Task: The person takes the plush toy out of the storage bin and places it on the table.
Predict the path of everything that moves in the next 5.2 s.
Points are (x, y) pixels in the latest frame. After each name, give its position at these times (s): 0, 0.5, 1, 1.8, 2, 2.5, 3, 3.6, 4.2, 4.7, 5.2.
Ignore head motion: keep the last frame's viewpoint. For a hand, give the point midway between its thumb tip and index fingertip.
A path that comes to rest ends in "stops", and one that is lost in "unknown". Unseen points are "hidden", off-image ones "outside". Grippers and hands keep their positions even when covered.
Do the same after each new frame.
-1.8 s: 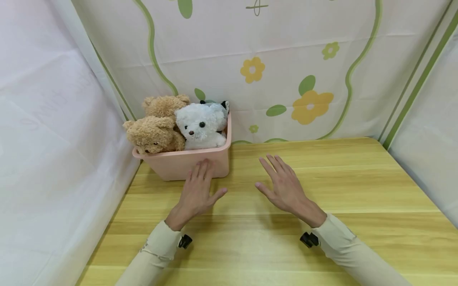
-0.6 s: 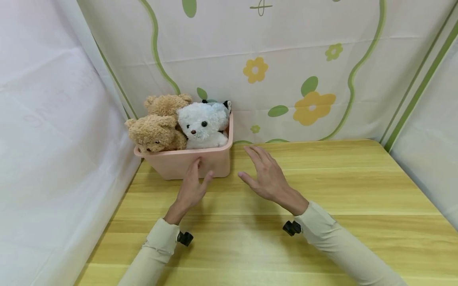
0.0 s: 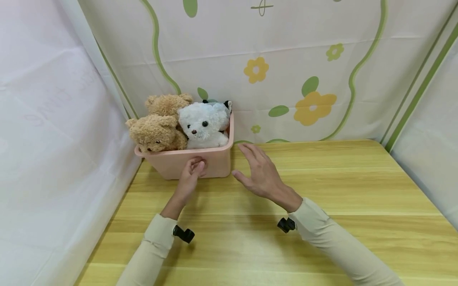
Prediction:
left hand: (201, 160) (197, 157) (192, 153) stops
right hand: (235, 159) (229, 155) (223, 145) (219, 137) (217, 133) (207, 124) (203, 118) (199, 113) stops

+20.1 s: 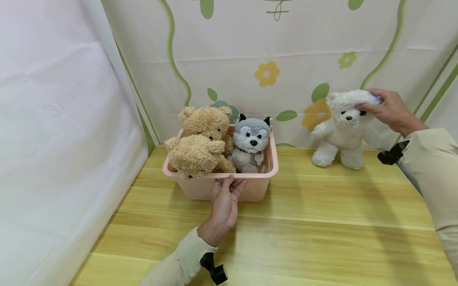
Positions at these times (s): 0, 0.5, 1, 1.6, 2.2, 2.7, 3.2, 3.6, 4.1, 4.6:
white plush bear: (346, 130) (342, 129) (341, 132) (336, 135) stops
right hand: (360, 98) (356, 102) (356, 105) (351, 111) (354, 106) (358, 105) (346, 94) (331, 91) (307, 97) (290, 103)

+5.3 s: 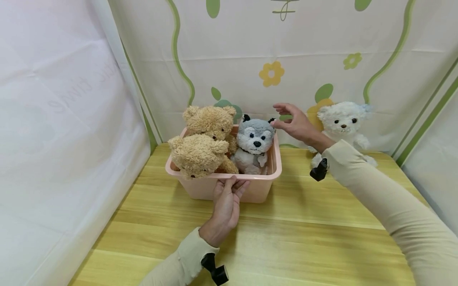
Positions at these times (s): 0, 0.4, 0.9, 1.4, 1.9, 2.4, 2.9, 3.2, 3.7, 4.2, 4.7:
gray plush husky: (254, 145) (254, 145) (252, 146) (250, 149) (250, 151) (250, 151) (249, 150) (250, 147) (251, 139) (251, 136) (253, 129)
right hand: (273, 114) (265, 119) (256, 124) (251, 132) (251, 135) (252, 135) (250, 133) (250, 129) (254, 116) (255, 109) (258, 100)

